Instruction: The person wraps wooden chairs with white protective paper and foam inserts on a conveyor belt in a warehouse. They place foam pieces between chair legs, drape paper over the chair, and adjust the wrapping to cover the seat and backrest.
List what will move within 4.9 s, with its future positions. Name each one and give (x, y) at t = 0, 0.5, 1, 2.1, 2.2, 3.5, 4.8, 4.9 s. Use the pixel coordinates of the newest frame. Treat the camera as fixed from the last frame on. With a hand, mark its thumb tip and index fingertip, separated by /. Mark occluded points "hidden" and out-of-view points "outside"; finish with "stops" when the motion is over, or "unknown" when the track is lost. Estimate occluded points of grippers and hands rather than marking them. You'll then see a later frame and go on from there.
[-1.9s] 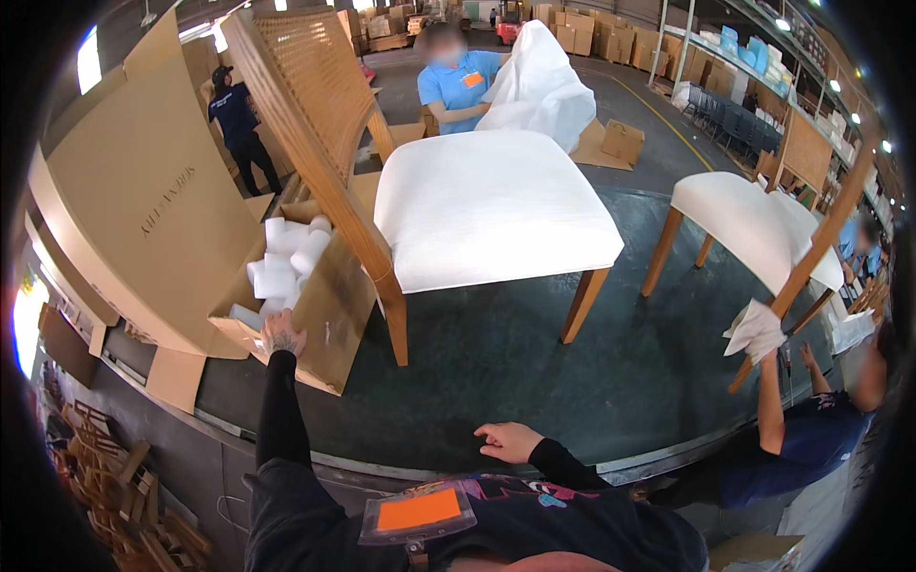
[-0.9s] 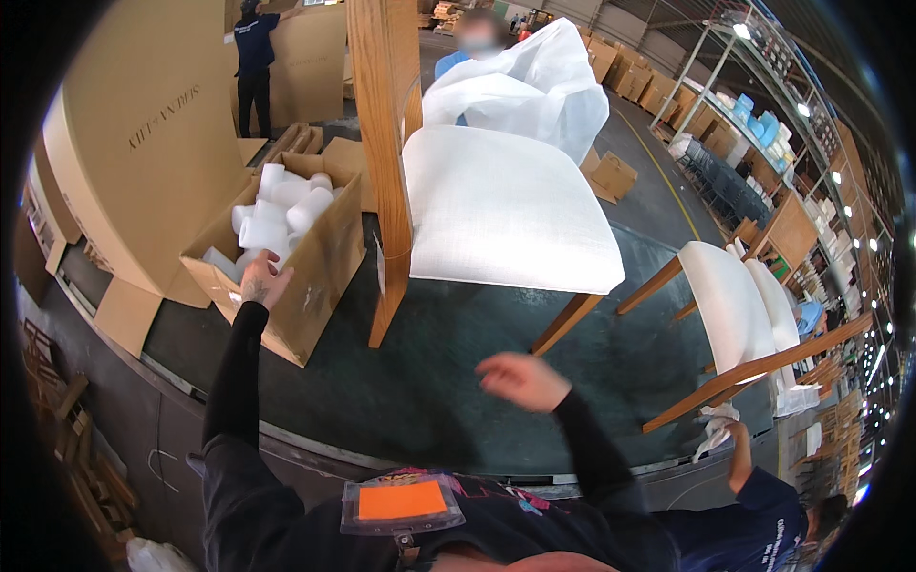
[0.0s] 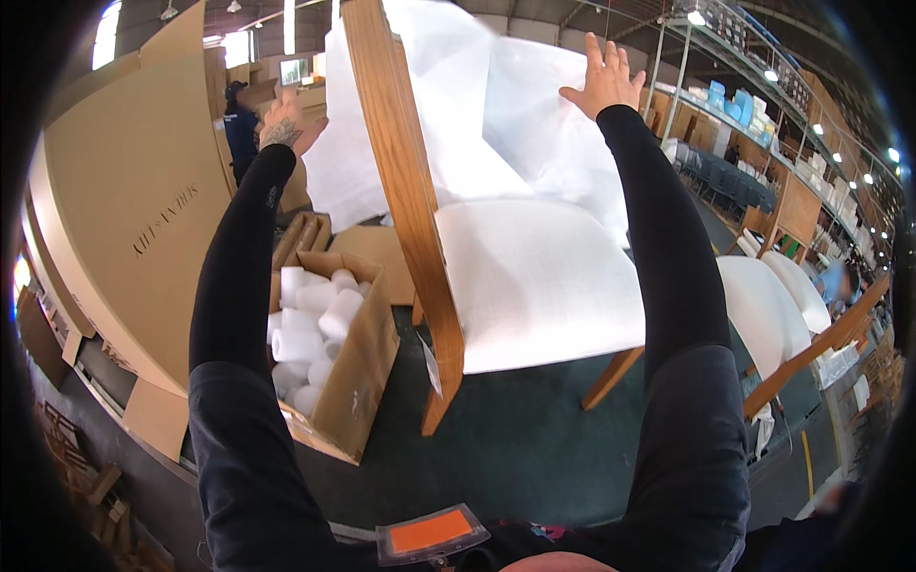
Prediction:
wooden chair with white seat: (508, 279) (508, 279) (508, 279) (508, 279) (508, 279) (554, 340) (449, 292) (449, 292)
white protective paper cover: (479, 122) (459, 110) (437, 130) (545, 326) (551, 324) (489, 226) (430, 182) (463, 208)
left hand: (320, 120)/(294, 92) (342, 65)/(333, 38) (203, 124)/(198, 114) (444, 497)/(438, 497) (435, 490)/(429, 493) (453, 380)/(413, 335) (452, 427)/(443, 421) (501, 466)/(503, 455)
right hand: (564, 86)/(589, 30) (548, 14)/outside (749, 26)/outside (740, 319)/(737, 307) (739, 320)/(736, 309) (654, 313)/(655, 298) (558, 492)/(549, 476) (537, 520)/(526, 504)

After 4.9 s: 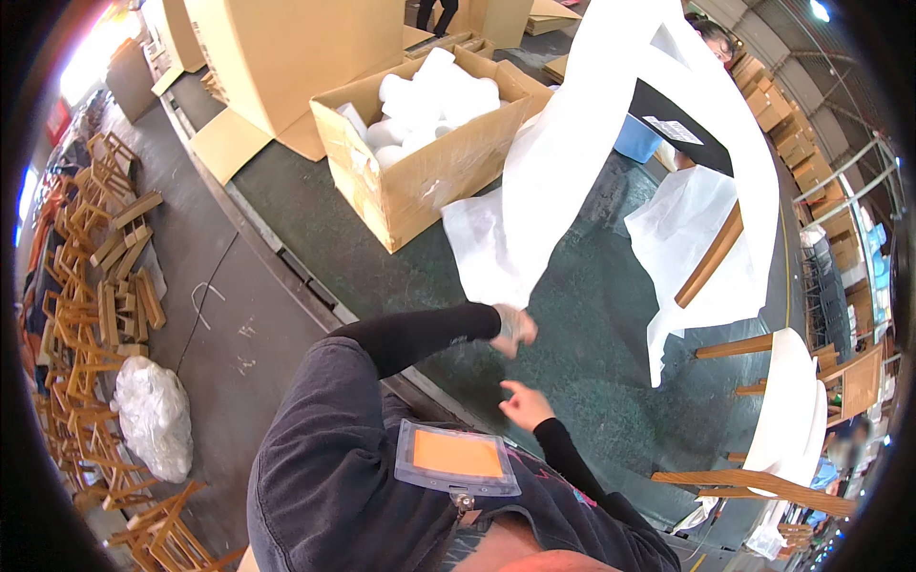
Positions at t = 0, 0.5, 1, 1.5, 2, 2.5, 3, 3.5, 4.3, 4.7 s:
wooden chair with white seat: (673, 126) (673, 126) (673, 126) (673, 126) (673, 126) (673, 126) (679, 126) (627, 108) (610, 106) (638, 108)
white protective paper cover: (630, 64) (591, 52) (591, 52) (530, 124) (549, 182) (517, 140) (531, 142) (526, 139) (535, 152) (550, 74)
white foam sleeve: hidden (372, 83) (414, 276) (452, 238) stops
white foam sleeve: hidden (410, 58) (421, 62) (561, 237) (504, 319) (523, 284) (552, 268) (505, 204) (498, 189) (507, 177)
left hand: (511, 327)/(520, 318) (373, 123)/(389, 97) (402, 298)/(406, 261) (476, 198)/(470, 171) (470, 258)/(478, 253) (491, 162)/(488, 141) (552, 107)/(541, 77) (554, 113)/(539, 83) (556, 113)/(540, 88) (553, 115)/(537, 91)
right hand: (503, 403)/(505, 381) (476, 201)/(469, 179) (450, 108)/(426, 78) (572, 254)/(571, 237) (497, 290)/(522, 258) (534, 258)/(514, 256) (564, 278)/(531, 251) (517, 213)/(505, 202) (501, 201)/(489, 185) (506, 194)/(497, 179)

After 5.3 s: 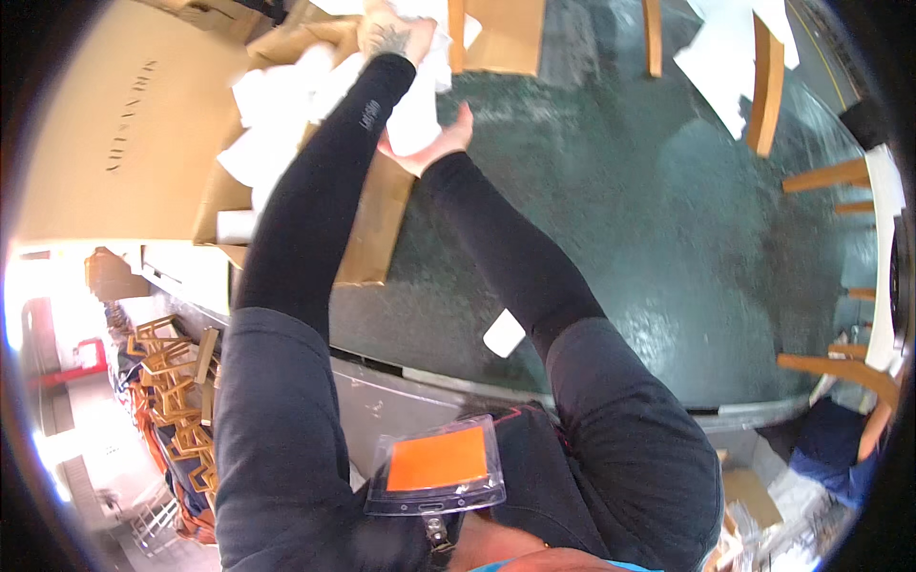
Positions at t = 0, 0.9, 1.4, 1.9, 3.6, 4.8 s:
wooden chair with white seat: (458, 29) outside outside outside outside outside
white protective paper cover: (426, 64) outside outside outside (673, 18) (604, 9)
white foam sleeve: (505, 332) (718, 170) (812, 97) (747, 218) (607, 138) (640, 147)
white foam sleeve: (412, 122) (424, 183) stops
left hand: (436, 16)/(401, 4) (386, 82)/(342, 60) (524, 31)/(481, 8) unknown
right hand: (474, 107)/(417, 96) (681, 184)/(718, 155) (793, 131)/(785, 85) (743, 214)/(739, 180) (604, 168)/(630, 143) (646, 149)/(660, 139)

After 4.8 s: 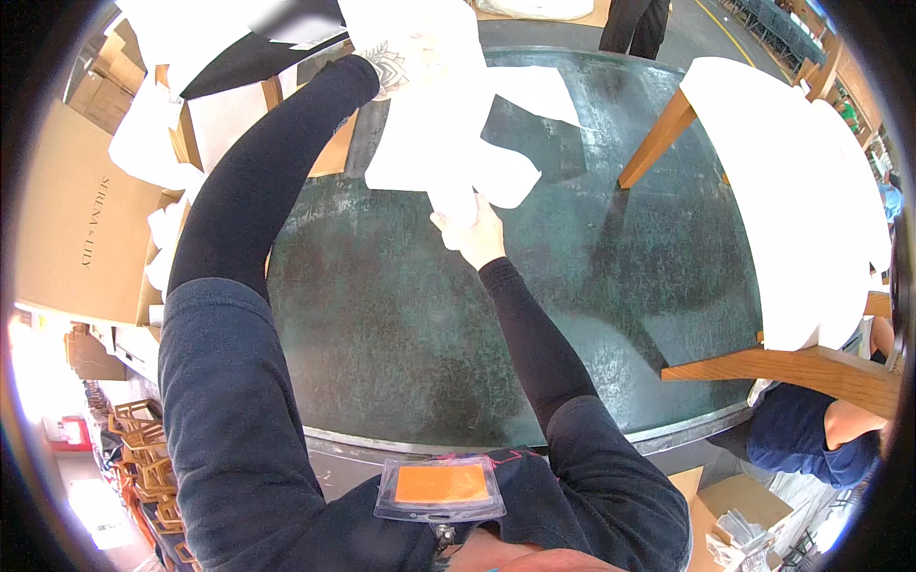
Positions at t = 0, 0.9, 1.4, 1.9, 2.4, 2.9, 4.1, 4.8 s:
wooden chair with white seat: (272, 50) (317, 24) (256, 119) (260, 175) (229, 220) (241, 173) (176, 216) (173, 263)
white protective paper cover: (415, 86) outside (272, 47) (232, 112) (210, 155) (181, 121) (133, 180) (136, 215)
white foam sleeve: (454, 209) (457, 175) (473, 237) (473, 237) (473, 237) (473, 237) hidden hidden
left hand: (430, 70)/(431, 66) (432, 89)/(436, 78) (455, 160)/(458, 150) (480, 239)/(499, 221) (293, 359)/(291, 361) (126, 187)/(122, 188) (122, 278)/(120, 269) (124, 335)/(116, 321)
right hand: (435, 214)/(465, 196) (497, 155)/(452, 152) (514, 368)/(530, 356) (489, 413)/(526, 379) (496, 399)/(509, 371) (359, 447)/(353, 430) (308, 158)/(375, 109) (466, 419)/(504, 383)

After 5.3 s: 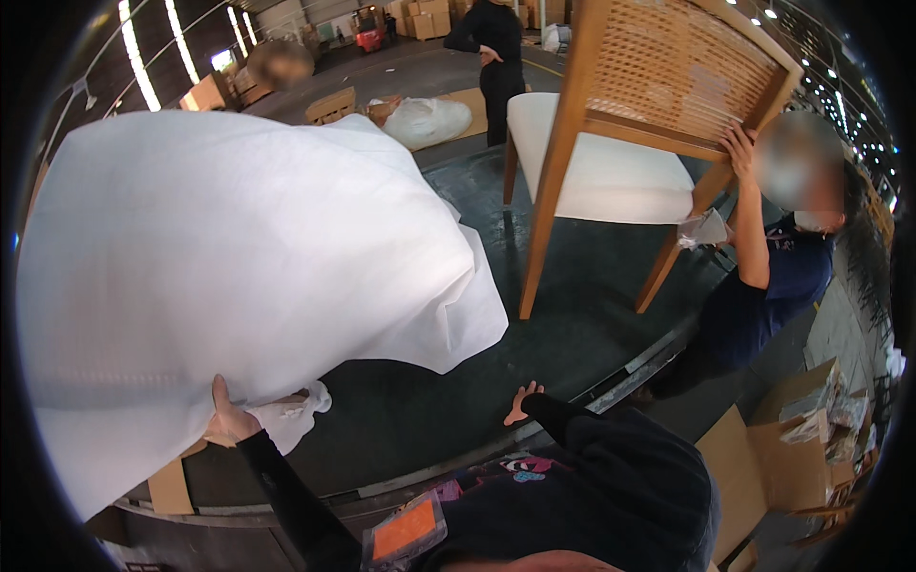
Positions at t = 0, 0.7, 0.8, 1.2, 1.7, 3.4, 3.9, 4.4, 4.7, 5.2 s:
white protective paper cover: (250, 257) (239, 270) (237, 272) (236, 272) (265, 261) (258, 276) (285, 275) (284, 287) (282, 276) (268, 281)
left hand: (217, 375)/(200, 372) (218, 382)/(202, 379) (216, 382)/(201, 379) (206, 385)/(193, 380) (204, 381)/(187, 376) (202, 396)/(183, 396) (192, 383)/(177, 380) (192, 392)/(177, 389) (195, 396)/(176, 394) (197, 405)/(178, 403)
right hand: (502, 427)/(518, 391) (502, 428)/(516, 385) (501, 428)/(516, 385) (491, 431)/(509, 390) (490, 430)/(508, 394) (484, 435)/(497, 402) unknown

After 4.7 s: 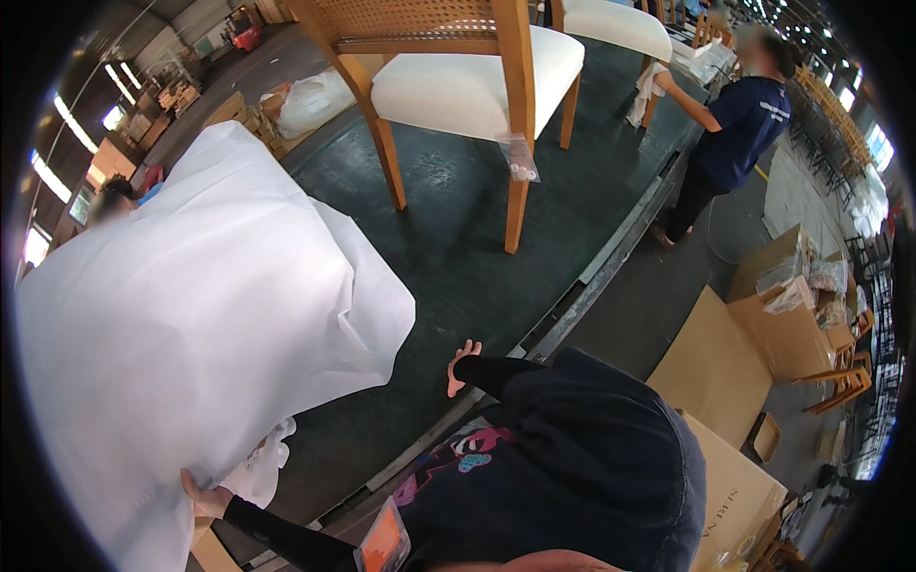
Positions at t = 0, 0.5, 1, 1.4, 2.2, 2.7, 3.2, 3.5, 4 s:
wooden chair with white seat: (222, 365) (219, 373) (212, 387) (198, 369) (195, 360) stops
white protective paper cover: (208, 315) (199, 326) (179, 350) (170, 329) (189, 278) stops
open cardboard box of foam sleeves: hidden hidden hidden (184, 491) (184, 491) (184, 491) (181, 502) (177, 490) (194, 549)
left hand: (180, 470)/(166, 475) (185, 478)/(172, 482) (187, 477)/(174, 481) (142, 413)/(141, 420) (215, 448)/(209, 452) (448, 550)/(445, 546) (217, 483)/(193, 485) (212, 476)/(201, 478) (220, 543)/(209, 545)
right hand: (450, 399)/(456, 360) (447, 401)/(454, 363) (448, 401)/(455, 361) (447, 404)/(455, 360) (456, 389)/(460, 346) (471, 384)/(461, 353) (456, 399)/(451, 368) (423, 448)/(416, 420) (425, 446)/(418, 422)

